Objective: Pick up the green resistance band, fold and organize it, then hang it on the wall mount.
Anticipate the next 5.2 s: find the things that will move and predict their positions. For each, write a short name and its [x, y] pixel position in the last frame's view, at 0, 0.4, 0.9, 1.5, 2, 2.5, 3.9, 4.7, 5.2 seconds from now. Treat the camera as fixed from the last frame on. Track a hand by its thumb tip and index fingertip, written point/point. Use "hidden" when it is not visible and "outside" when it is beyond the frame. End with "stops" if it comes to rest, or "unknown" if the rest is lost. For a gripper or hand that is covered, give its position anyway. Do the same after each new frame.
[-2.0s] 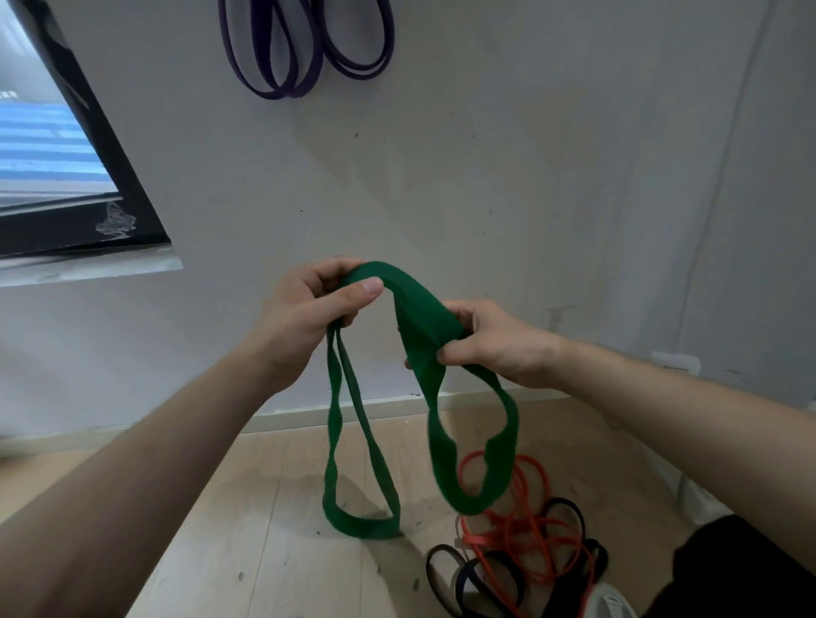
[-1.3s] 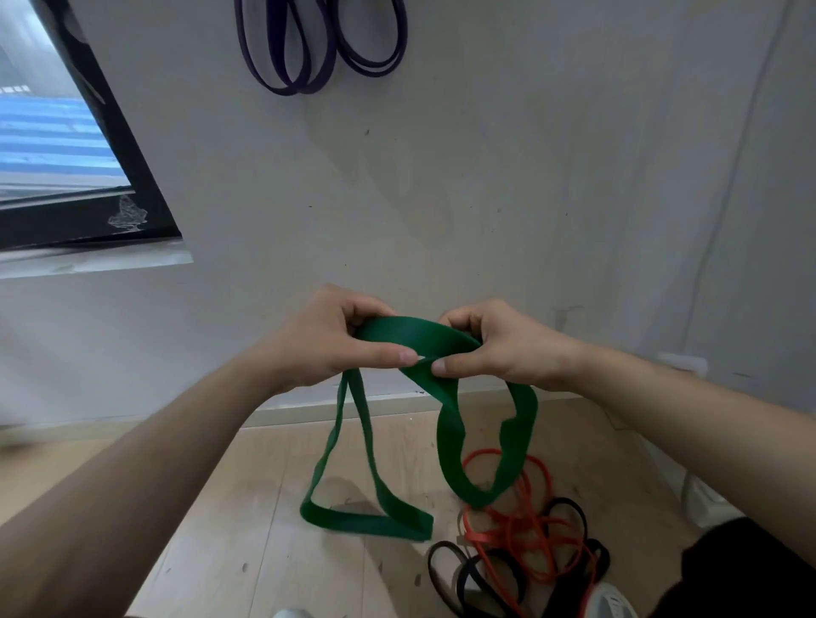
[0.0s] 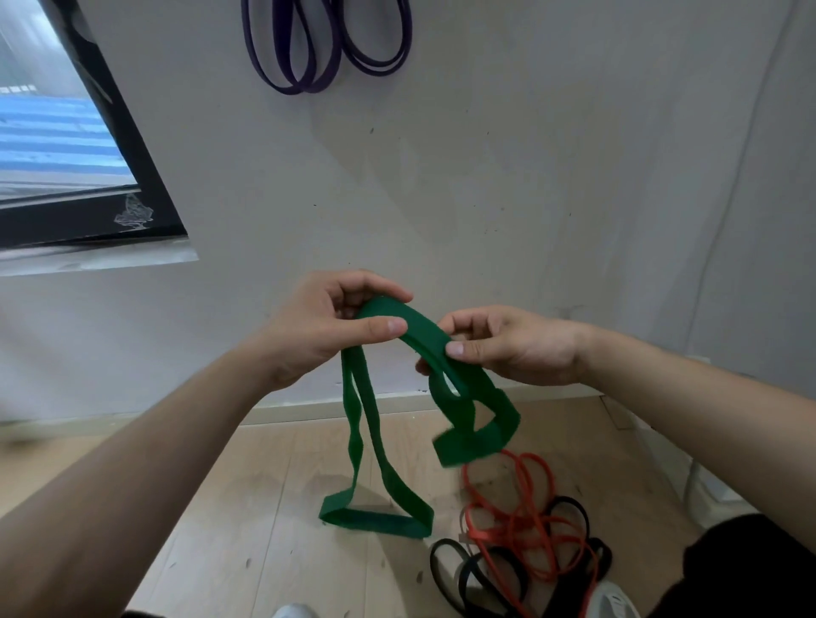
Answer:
green resistance band: [414, 325] [403, 314] [408, 318] [368, 270] [369, 277] [374, 286] [376, 321] [377, 311] [411, 304]
left hand: [398, 326]/[406, 299] [385, 326]/[391, 306] [440, 335]/[433, 323] [406, 264]/[387, 275] [368, 272]/[357, 275] [347, 292]/[345, 296] [354, 298]/[346, 309] [401, 318]/[391, 315] [423, 318]/[414, 311]
right hand: [444, 358]/[431, 354] [440, 347]/[437, 312] [435, 363]/[426, 275] [405, 342]/[451, 322] [448, 345]/[451, 307] [501, 302]/[493, 297] [503, 277]/[490, 287] [473, 314]/[470, 298] [424, 320]/[419, 303]

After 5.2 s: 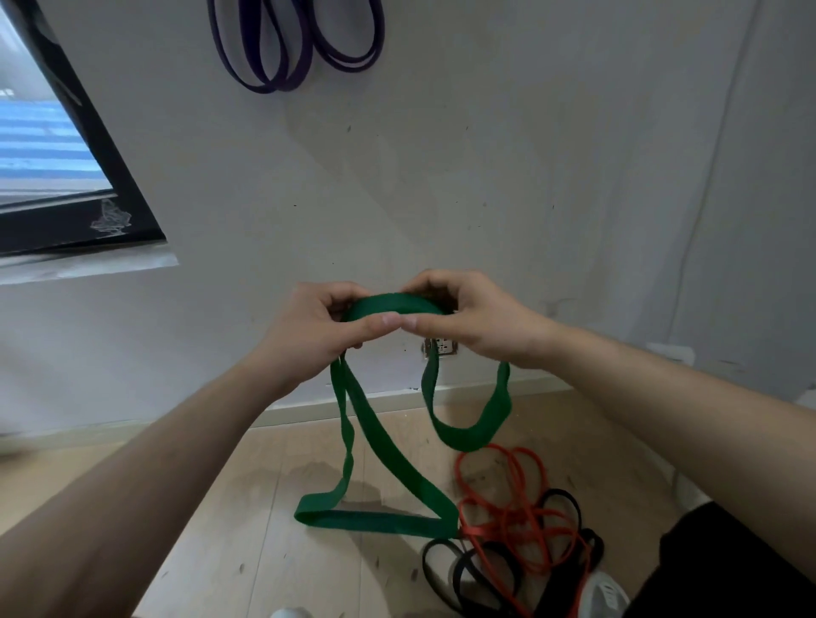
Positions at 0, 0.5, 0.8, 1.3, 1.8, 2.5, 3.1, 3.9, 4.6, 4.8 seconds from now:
green resistance band: [389, 303] [438, 310] [420, 303] [408, 250] [409, 279] [432, 281] [405, 285] [430, 309] [427, 332] [435, 320]
left hand: [400, 317]/[393, 311] [434, 395]/[431, 365] [408, 355]/[398, 336] [404, 267]/[401, 241] [413, 305]/[408, 263] [428, 301]/[423, 270] [402, 315]/[405, 276] [403, 250]/[396, 235] [309, 289]/[316, 279] [321, 352]/[329, 337]
right hand: [403, 320]/[398, 303] [489, 217]/[483, 205] [532, 234]/[530, 210] [493, 371]/[481, 355] [427, 301]/[416, 279] [444, 345]/[437, 324] [421, 309]/[415, 290] [393, 368]/[390, 337] [429, 366]/[428, 350] [447, 351]/[441, 332]

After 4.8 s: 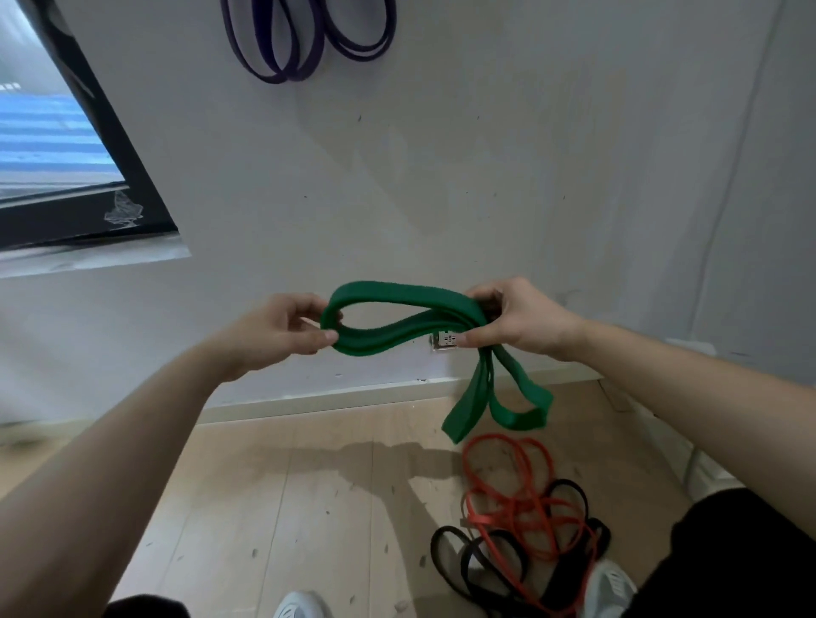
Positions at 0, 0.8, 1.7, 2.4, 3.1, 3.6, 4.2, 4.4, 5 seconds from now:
green resistance band: [446, 310] [447, 309] [424, 278] [461, 166] outside outside outside outside [393, 26]
left hand: [334, 341]/[342, 326] [453, 328]/[445, 312] [355, 299]/[359, 292] [432, 213]/[406, 199] outside outside outside outside [416, 276]/[425, 264]
right hand: [459, 341]/[453, 321] [462, 367]/[452, 335] [482, 295]/[467, 276] [519, 204]/[512, 196] outside outside outside outside [495, 223]/[494, 224]

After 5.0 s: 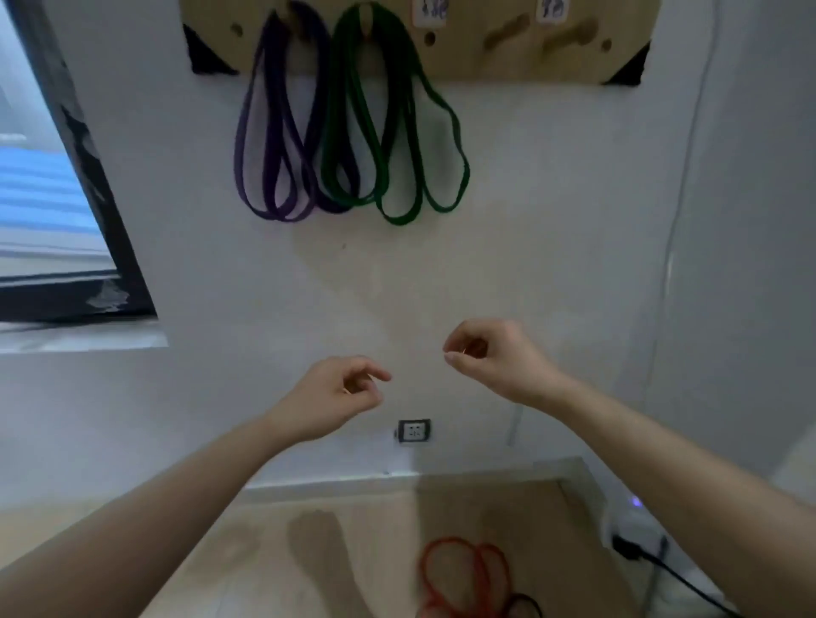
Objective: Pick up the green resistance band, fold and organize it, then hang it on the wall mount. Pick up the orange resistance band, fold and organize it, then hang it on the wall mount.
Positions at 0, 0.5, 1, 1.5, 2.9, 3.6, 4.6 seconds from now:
orange resistance band: [478, 586] [478, 586] [450, 614] outside [395, 599] outside [393, 565]
black resistance band: [523, 601] [523, 601] outside outside outside stops
left hand: [378, 398]/[387, 386] outside outside outside [281, 409]/[285, 409] [308, 463]/[307, 461] [401, 459]/[401, 451]
right hand: [450, 357]/[449, 358] outside outside outside/[447, 615] [465, 427]/[459, 426] [455, 441]/[459, 434] [407, 423]/[403, 422]

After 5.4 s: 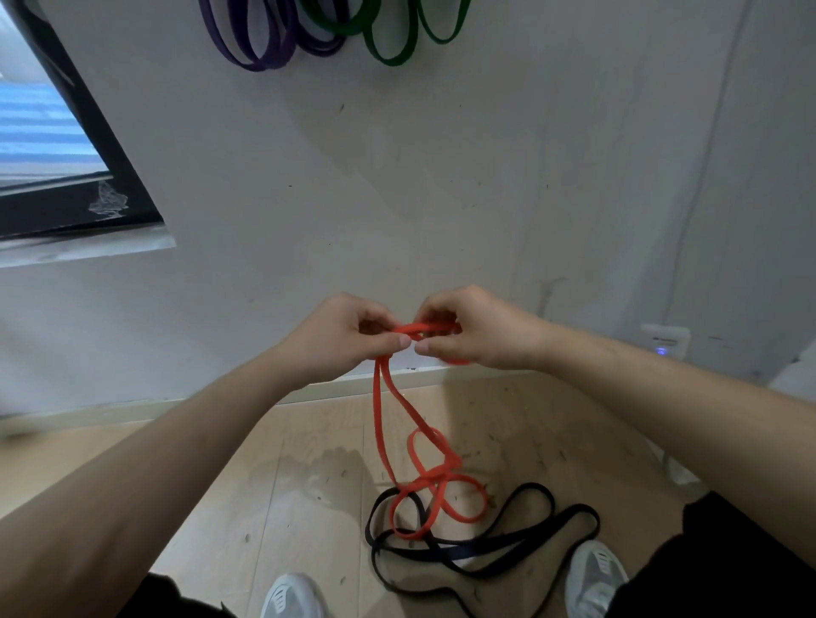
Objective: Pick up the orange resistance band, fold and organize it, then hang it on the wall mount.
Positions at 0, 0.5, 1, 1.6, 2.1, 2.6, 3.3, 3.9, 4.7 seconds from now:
orange resistance band: [411, 410] [392, 406] [387, 343] [345, 314] [332, 331] [332, 331] [366, 364] [429, 337] [447, 281]
left hand: [406, 337]/[408, 338] [415, 330]/[416, 325] [398, 295]/[408, 296] [349, 224]/[367, 213] [332, 255]/[353, 238] [349, 263]/[367, 252] [408, 287]/[423, 284] [428, 287]/[448, 273] [458, 293]/[458, 295]
right hand: [411, 344]/[413, 335] [430, 300]/[430, 314] [534, 191]/[518, 206] [487, 313]/[480, 319] [505, 240]/[497, 265] [515, 251]/[507, 273] [416, 310]/[405, 309] [455, 241]/[453, 258] [493, 220]/[480, 236]

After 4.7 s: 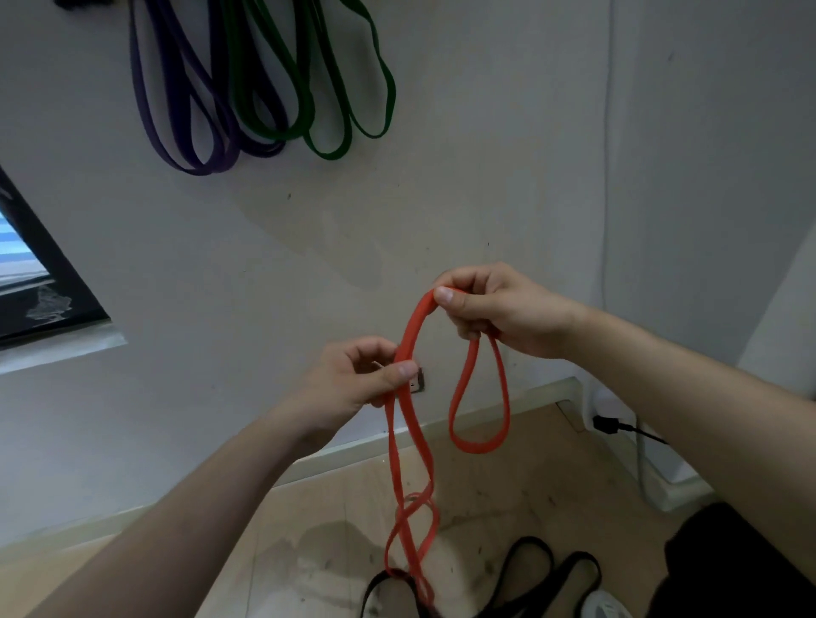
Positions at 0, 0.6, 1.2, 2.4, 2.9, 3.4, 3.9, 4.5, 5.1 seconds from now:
orange resistance band: [403, 357] [363, 398] [395, 339] [368, 326] [365, 311] [385, 353] [396, 310] [370, 315] [366, 347]
left hand: [414, 368]/[415, 368] [396, 354]/[398, 336] [392, 372]/[402, 375] [348, 334]/[359, 326] [330, 314]/[352, 307] [367, 350]/[376, 344] [378, 358]/[391, 362] [341, 319]/[353, 312] [324, 337]/[339, 327]
right hand: [437, 295]/[427, 311] [427, 382]/[415, 371] [453, 253]/[445, 267] [482, 263]/[471, 278] [469, 345]/[459, 346] [386, 365]/[384, 369] [437, 254]/[429, 266] [423, 370]/[412, 368] [414, 373]/[393, 388]

